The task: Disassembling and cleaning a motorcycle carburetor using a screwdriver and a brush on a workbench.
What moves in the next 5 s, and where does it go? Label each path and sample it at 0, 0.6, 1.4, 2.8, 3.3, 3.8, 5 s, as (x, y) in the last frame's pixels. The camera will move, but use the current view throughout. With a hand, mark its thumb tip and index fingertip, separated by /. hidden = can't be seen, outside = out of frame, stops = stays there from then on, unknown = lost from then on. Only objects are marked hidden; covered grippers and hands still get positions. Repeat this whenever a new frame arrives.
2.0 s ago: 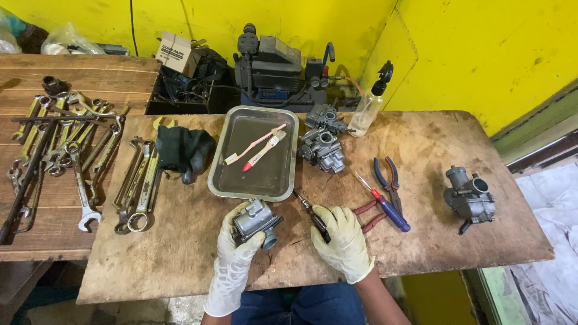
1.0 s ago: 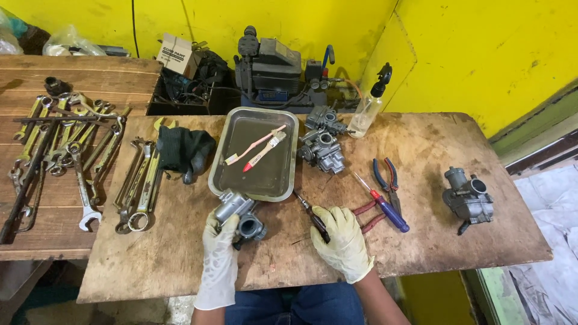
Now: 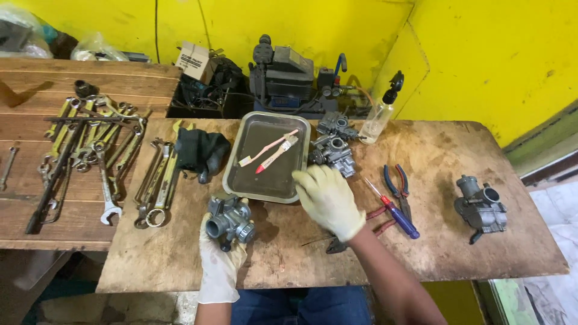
grey metal carburetor: (229, 221) (231, 219) (231, 220) (222, 97) (224, 99) (227, 96) (242, 101)
wooden paintbrush with red tip: (276, 154) (271, 159) (276, 155) (276, 143) (275, 144) (295, 121) (293, 114)
left hand: (208, 213)/(225, 202) (209, 213)/(229, 202) (209, 213)/(227, 204) (194, 79)/(220, 79) (198, 82)/(229, 74) (203, 74)/(229, 77) (230, 82)/(238, 80)
right hand: (298, 185)/(296, 175) (282, 159)/(275, 165) (271, 157)/(274, 156) (271, 148)/(275, 147) (275, 151)/(277, 152) (298, 123)/(293, 124) (297, 119)/(295, 111)

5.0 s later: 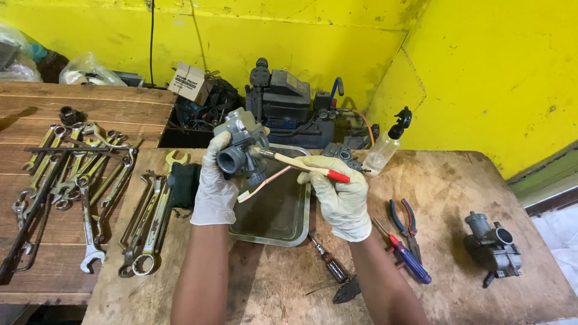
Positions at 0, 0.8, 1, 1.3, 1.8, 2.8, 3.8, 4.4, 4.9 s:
grey metal carburetor: (242, 146) (242, 146) (243, 150) (242, 146) (253, 150) (252, 159) (270, 158) (274, 149) (286, 151)
wooden paintbrush with red tip: (300, 164) (300, 162) (308, 163) (311, 164) (316, 157) (332, 159) (334, 164) (313, 189) (323, 176)
left hand: (230, 127)/(238, 123) (227, 117)/(235, 143) (227, 115)/(237, 136) (222, 114)/(236, 127) (236, 135)/(249, 130) (256, 159)/(257, 135) (283, 167)/(269, 138) (290, 154)/(267, 128) (297, 160)/(285, 141)
right hand: (304, 170)/(302, 161) (309, 168)/(305, 161) (309, 168)/(310, 158) (316, 165)/(315, 156) (320, 162)/(318, 150) (336, 160)/(331, 156) (334, 168)/(337, 160) (314, 198)/(315, 183) (327, 180)/(333, 171)

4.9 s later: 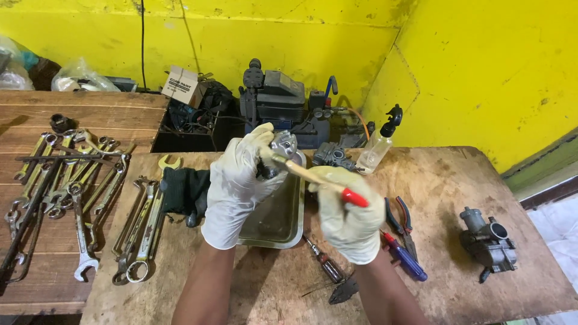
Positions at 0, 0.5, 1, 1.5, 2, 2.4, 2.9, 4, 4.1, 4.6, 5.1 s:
wooden paintbrush with red tip: (312, 178) (299, 185) (305, 184) (330, 168) (329, 169) (355, 157) (356, 149) (347, 142) (350, 138) (311, 167) (307, 182)
left hand: (288, 162)/(274, 144) (283, 157)/(264, 137) (280, 157)/(267, 140) (285, 156)/(277, 145) (288, 159)/(276, 146) (282, 153)/(274, 145) (286, 160)/(280, 145) (281, 155)/(270, 139) (281, 152)/(273, 141) (295, 160)/(282, 136) (291, 166)/(283, 135)
right hand: (316, 182)/(323, 172) (296, 187)/(303, 176) (306, 186)/(307, 173) (338, 165)/(335, 158) (342, 169)/(340, 163) (372, 156)/(367, 148) (370, 149)/(372, 140) (369, 135)/(358, 129) (371, 135)/(361, 128) (303, 176)/(302, 167) (308, 197)/(303, 184)

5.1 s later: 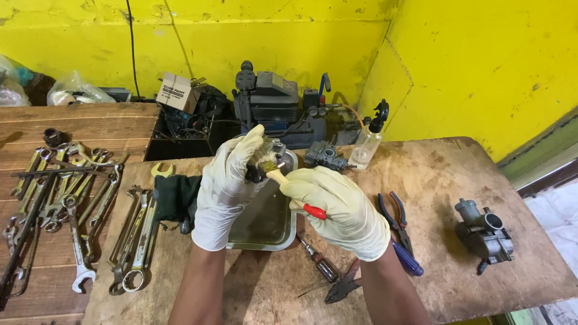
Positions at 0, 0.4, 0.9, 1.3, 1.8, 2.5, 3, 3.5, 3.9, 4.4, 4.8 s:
grey metal carburetor: (263, 160) (260, 159) (255, 158) (247, 156) (221, 152) (241, 163) (209, 227) (210, 276) (235, 284) (252, 290) (268, 292)
wooden paintbrush with red tip: (287, 184) (286, 186) (314, 172) (327, 145) (270, 222) (273, 228) stops
dark brown-handled screwdriver: (318, 258) (318, 258) (318, 258) (318, 258) (316, 259) (314, 259) (315, 264) (319, 269) (316, 297) outside outside
left hand: (274, 169)/(261, 138) (269, 166)/(257, 134) (273, 164)/(251, 127) (261, 159)/(241, 129) (246, 152)/(216, 128) (269, 172)/(225, 136) (233, 238)/(180, 202) (230, 285)/(189, 259) (253, 294)/(221, 266) (269, 296)/(247, 273) (275, 291)/(266, 272)
right hand: (288, 199)/(282, 186) (286, 200)/(281, 190) (318, 167)/(316, 164) (341, 144)/(335, 138) (274, 233)/(272, 231) (321, 268)/(322, 255) (322, 267)/(324, 258) (330, 271)/(329, 256) (328, 296)/(319, 276) (309, 317)/(292, 304) (330, 322)/(316, 308)

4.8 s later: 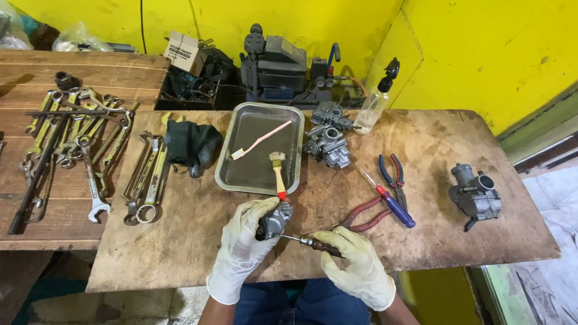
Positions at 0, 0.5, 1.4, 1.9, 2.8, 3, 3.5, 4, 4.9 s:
grey metal carburetor: (274, 221) (266, 230) (280, 236) (283, 235) (272, 223) (273, 225) (273, 225) (273, 224) (265, 224)
dark brown-handled screwdriver: (312, 243) (321, 256) (313, 216) (310, 221) (305, 221) (309, 234) (311, 250) (310, 250) (295, 219)
left hand: (280, 223)/(273, 202) (271, 240)/(262, 227) (271, 252)/(252, 226) (275, 259)/(270, 211) (247, 238)/(268, 193) (248, 244)/(272, 197) (268, 245)/(274, 198) (269, 246)/(274, 199) (277, 241)/(260, 214)
right hand: (328, 249)/(316, 236) (333, 262)/(324, 247) (319, 234)/(318, 217) (314, 235)/(314, 217) (311, 235)/(312, 217) (320, 243)/(314, 227) (319, 255)/(315, 243) (318, 255)/(314, 241) (304, 231)/(302, 215)

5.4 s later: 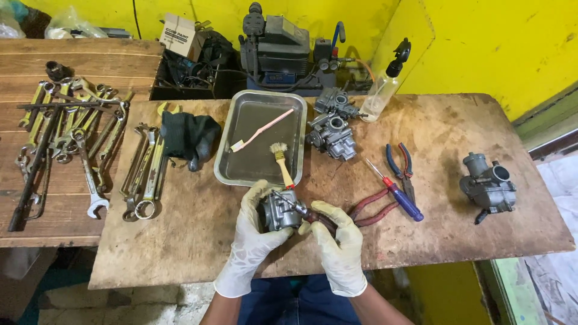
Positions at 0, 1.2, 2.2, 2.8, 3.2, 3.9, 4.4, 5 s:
grey metal carburetor: (281, 210) (274, 213) (274, 213) (273, 209) (267, 208) (229, 209) (241, 207) (197, 212)
dark brown-handled screwdriver: (306, 212) (330, 203) (315, 211) (301, 208) (292, 205) (264, 197) (270, 203) (301, 211)
left hand: (290, 231)/(264, 183) (286, 233)/(268, 196) (289, 233)/(268, 195) (288, 228)/(268, 191) (287, 223)/(260, 190) (254, 215)/(220, 189) (261, 219)/(232, 178) (186, 211)/(178, 192)
right hand: (315, 223)/(314, 205) (344, 189)/(329, 200) (326, 199)/(311, 209) (303, 225)/(307, 234) (303, 195)/(285, 195) (268, 183)/(255, 196) (273, 184)/(261, 197) (261, 221)/(260, 211)

